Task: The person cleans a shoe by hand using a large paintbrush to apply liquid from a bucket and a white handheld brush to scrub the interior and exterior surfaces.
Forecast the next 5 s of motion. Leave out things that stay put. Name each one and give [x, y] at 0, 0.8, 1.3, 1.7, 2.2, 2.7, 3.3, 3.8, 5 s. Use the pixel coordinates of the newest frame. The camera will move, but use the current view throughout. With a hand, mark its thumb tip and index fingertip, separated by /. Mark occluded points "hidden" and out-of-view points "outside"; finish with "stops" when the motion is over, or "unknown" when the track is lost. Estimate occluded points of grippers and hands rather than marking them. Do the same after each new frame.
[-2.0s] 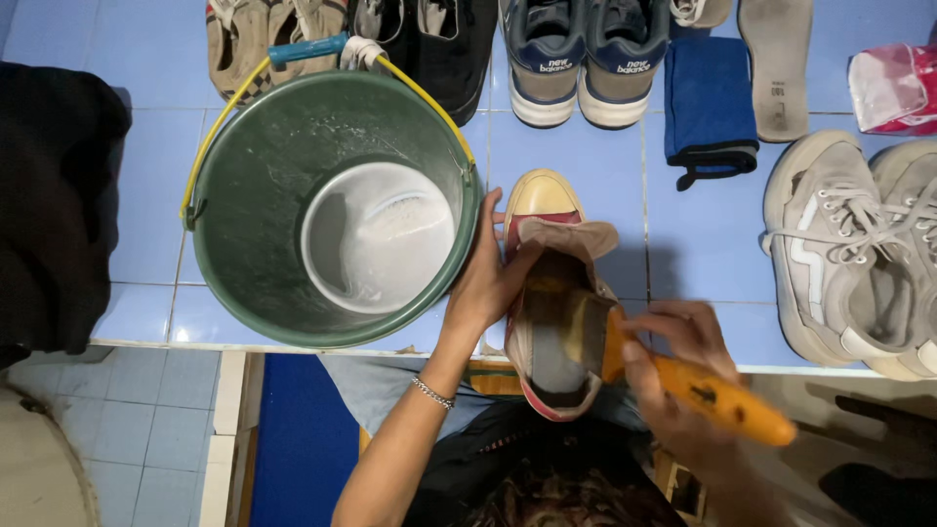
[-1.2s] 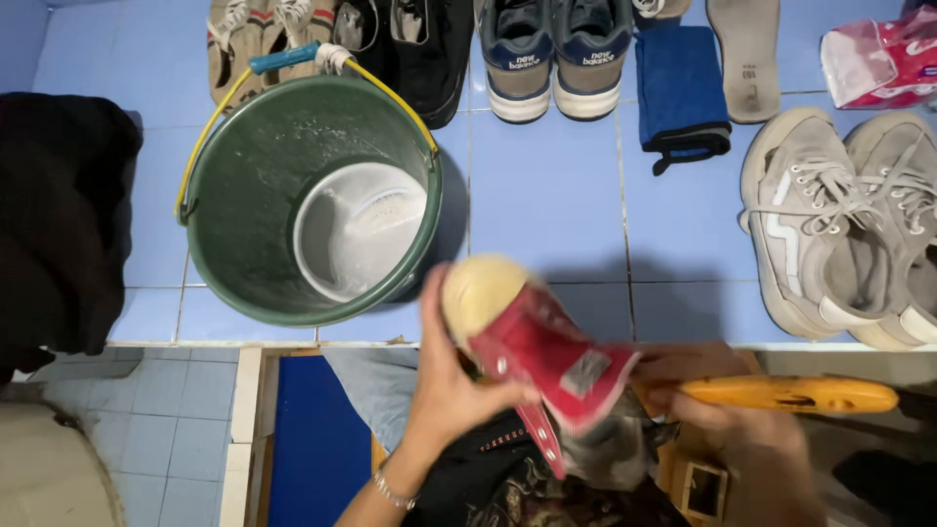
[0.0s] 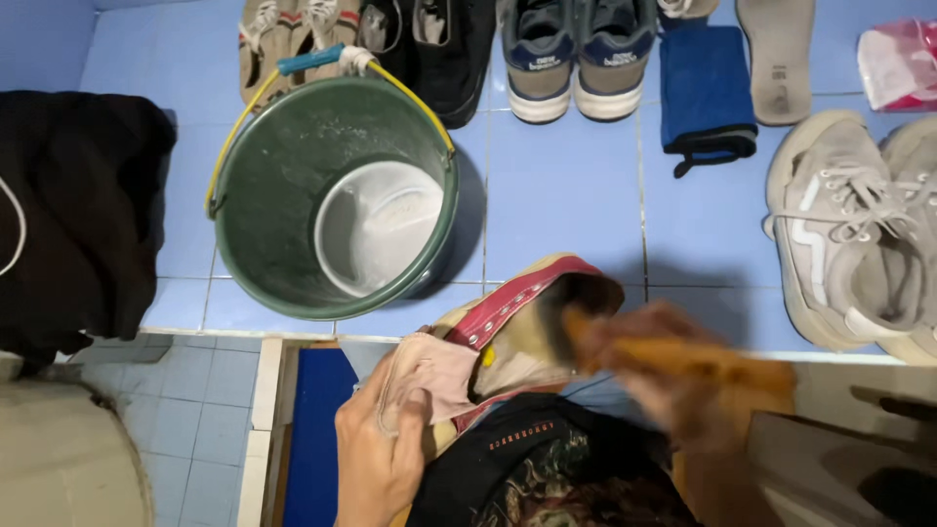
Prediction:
red canvas sneaker: [490, 344] [527, 309] [588, 262] [602, 249] [571, 264] [569, 254] [575, 238] [575, 246] [571, 261]
large paintbrush with orange handle: [659, 356] [678, 349] [666, 384] [602, 345] [604, 374] [601, 390] [571, 341] [576, 355] [661, 379]
left hand: [415, 399]/[422, 354] [464, 339]/[480, 323] [611, 197]/[582, 182] [650, 188]/[627, 204] [626, 202]/[599, 213] [620, 228]/[588, 231] [609, 209]/[597, 216] [623, 232]/[595, 230] [610, 221]/[576, 215]
right hand: [668, 331]/[639, 337] [622, 348]/[627, 310] [618, 381]/[610, 349] [587, 336]/[582, 313] [590, 356]/[583, 335] [579, 364]/[575, 352] [563, 332]/[554, 318] [568, 345]/[562, 335] [626, 380]/[633, 359]

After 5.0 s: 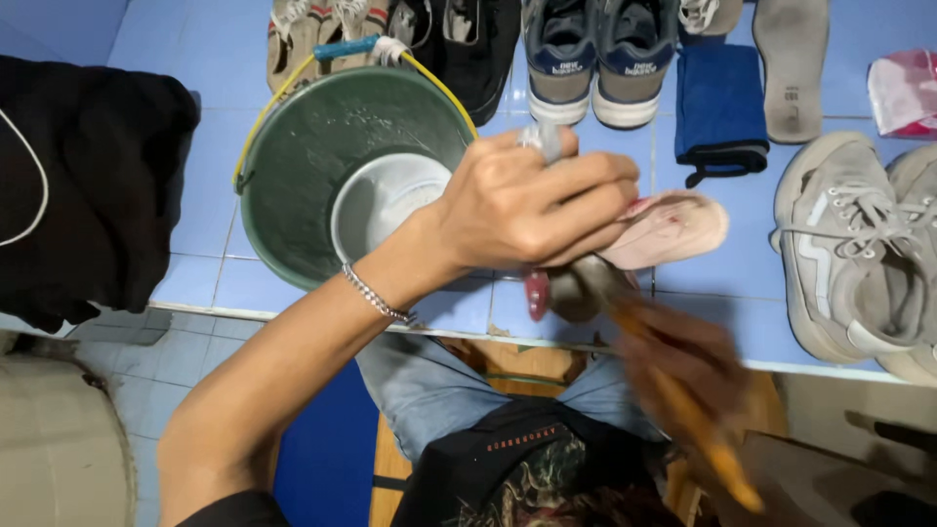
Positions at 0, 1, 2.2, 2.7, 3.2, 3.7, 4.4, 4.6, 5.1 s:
red canvas sneaker: [593, 252] [583, 246] [565, 241] [562, 242] [574, 244] [572, 251] [572, 282] [560, 294] [559, 278]
large paintbrush with orange handle: [666, 381] [651, 362] [629, 368] [689, 370] [638, 382] [598, 394] [597, 416] [562, 396] [623, 421]
left hand: [634, 214]/[600, 210] [583, 153]/[566, 162] [544, 153]/[542, 152] [550, 167]/[534, 154] [588, 165]/[563, 159] [610, 196]/[599, 174] [637, 226]/[618, 212] [663, 235]/[639, 220] [657, 231]/[630, 224]
right hand: [631, 381]/[640, 359] [627, 328]/[637, 334] [617, 365]/[626, 360] [670, 391]/[685, 383] [603, 369]/[592, 356] [599, 420]/[567, 397] [578, 407]/[560, 387] [570, 392]/[541, 370] [610, 423]/[598, 397]

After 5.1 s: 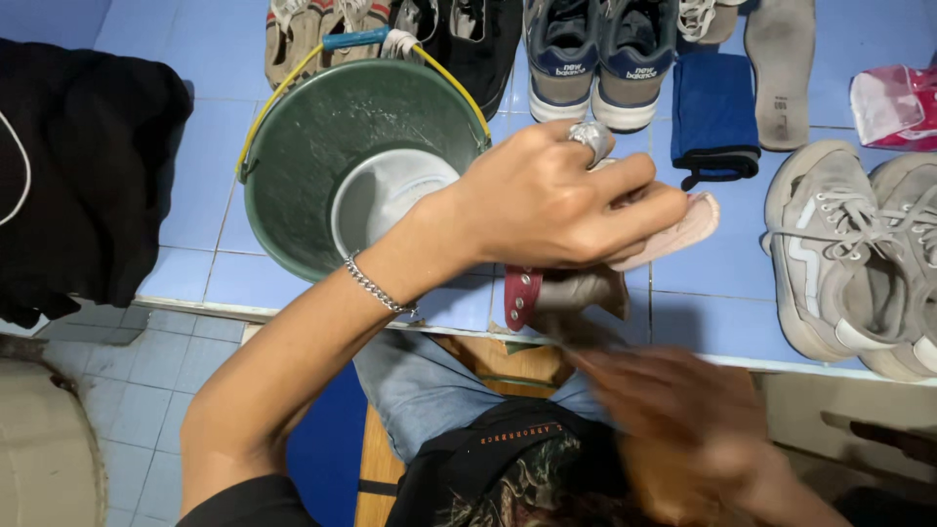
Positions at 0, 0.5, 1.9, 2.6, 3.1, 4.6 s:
red canvas sneaker: [578, 263] [575, 266] [586, 278] [583, 247] [576, 254] [551, 272]
large paintbrush with orange handle: [630, 410] [610, 404] [667, 309] [786, 265] [723, 255] [681, 263]
left hand: [679, 217]/[650, 211] [692, 219]/[651, 219] [593, 171]/[598, 164] [585, 301]/[581, 272] [558, 295]/[580, 289] [507, 317]/[511, 274]
right hand: [616, 412]/[604, 387] [590, 387]/[594, 372] [696, 285]/[677, 283] [785, 254]/[788, 255] [677, 270]/[672, 253] [666, 277]/[675, 258]

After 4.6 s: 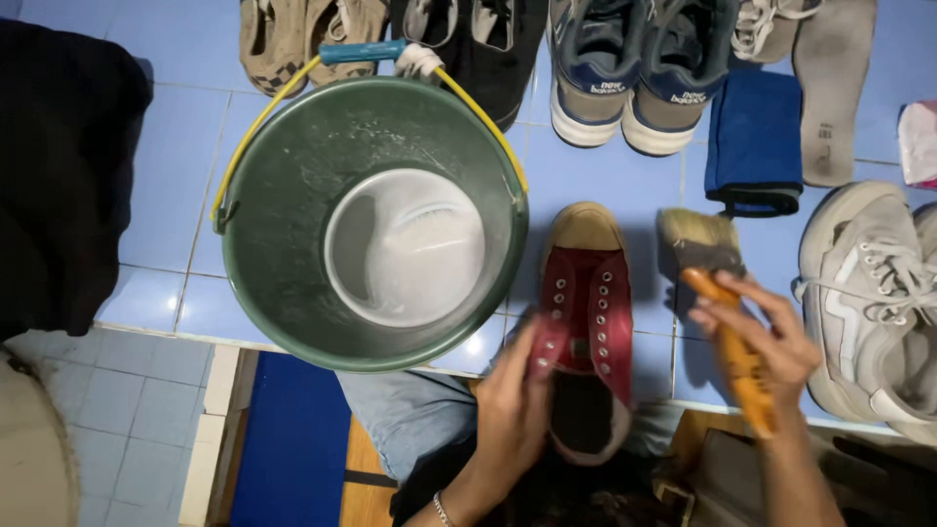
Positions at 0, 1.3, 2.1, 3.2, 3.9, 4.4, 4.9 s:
red canvas sneaker: [586, 329] [591, 327] [606, 346] [619, 368] [592, 333] [595, 321] [596, 333]
large paintbrush with orange handle: [720, 315] [700, 318] [700, 318] [700, 318] [700, 318] [712, 313] [772, 492]
left hand: [533, 376]/[540, 328] [540, 357]/[530, 308] [540, 345]/[548, 300] [546, 370]/[560, 327] [545, 377]/[531, 323] [597, 443]/[563, 467] [539, 411]/[515, 450]
right hand: [702, 327]/[716, 310] [578, 390]/[587, 341] [673, 194]/[670, 193] [656, 205]/[650, 200] [656, 422]/[665, 344] [689, 391]/[680, 371] outside/[797, 525]

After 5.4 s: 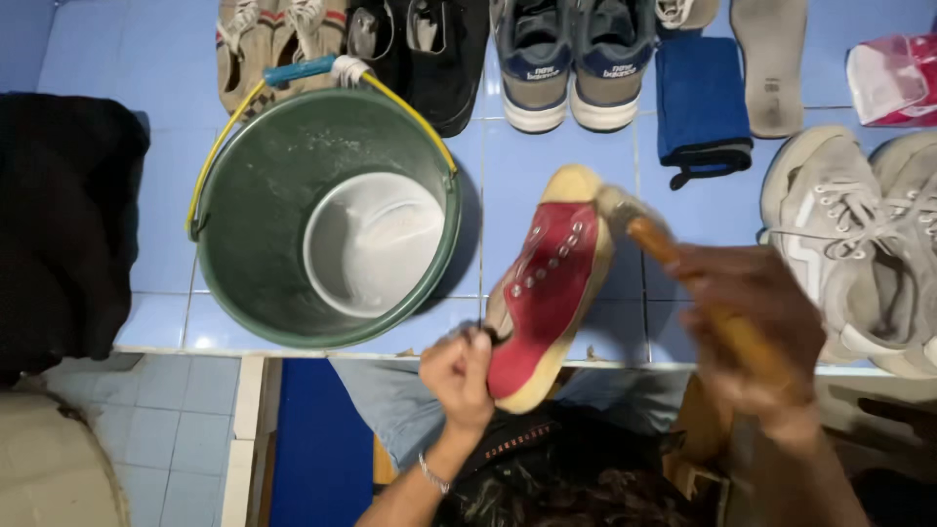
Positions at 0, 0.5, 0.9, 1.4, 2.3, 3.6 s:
red canvas sneaker: [549, 285] [558, 269] [558, 283] [560, 300] [548, 305] [623, 277]
large paintbrush with orange handle: [695, 290] [619, 427] [608, 467] [697, 391] [611, 315] [817, 307]
left hand: [481, 344]/[467, 388] [477, 334]/[472, 375] [452, 348]/[482, 379] [542, 433]/[505, 423] [534, 402]/[500, 348] [516, 340]/[450, 293]
right hand: [685, 320]/[691, 300] [654, 500]/[638, 475] outside/[687, 523] [724, 415]/[690, 399] [605, 346]/[600, 323] [763, 282]/[786, 245]

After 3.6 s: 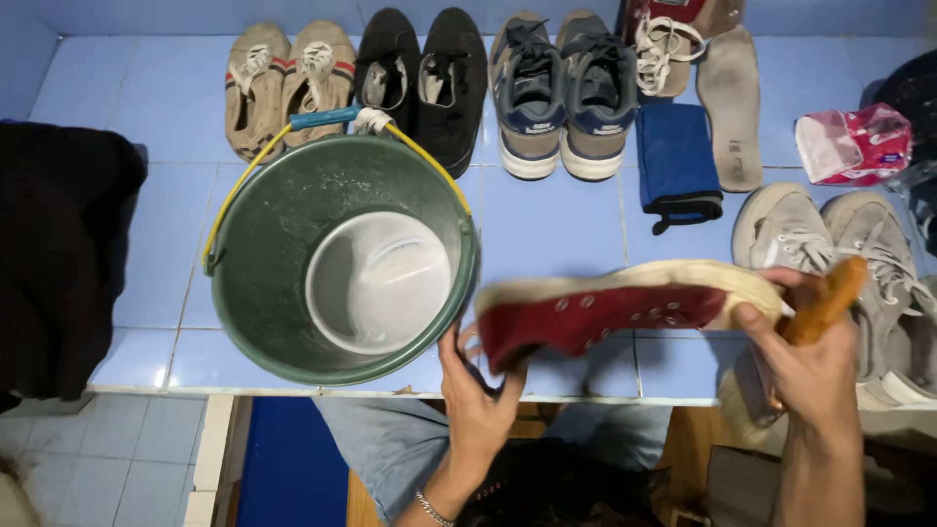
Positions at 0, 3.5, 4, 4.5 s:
red canvas sneaker: [622, 312] [541, 346] [529, 362] [531, 360]
large paintbrush with orange handle: [798, 340] [718, 372] [727, 358] [684, 427]
left hand: [522, 373]/[457, 325] [556, 302]/[561, 297] [506, 308]/[516, 308] [509, 306]/[517, 310]
right hand: [747, 317]/[764, 285] [765, 395]/[779, 388] [746, 360]/[697, 342] [682, 429]/[674, 418]

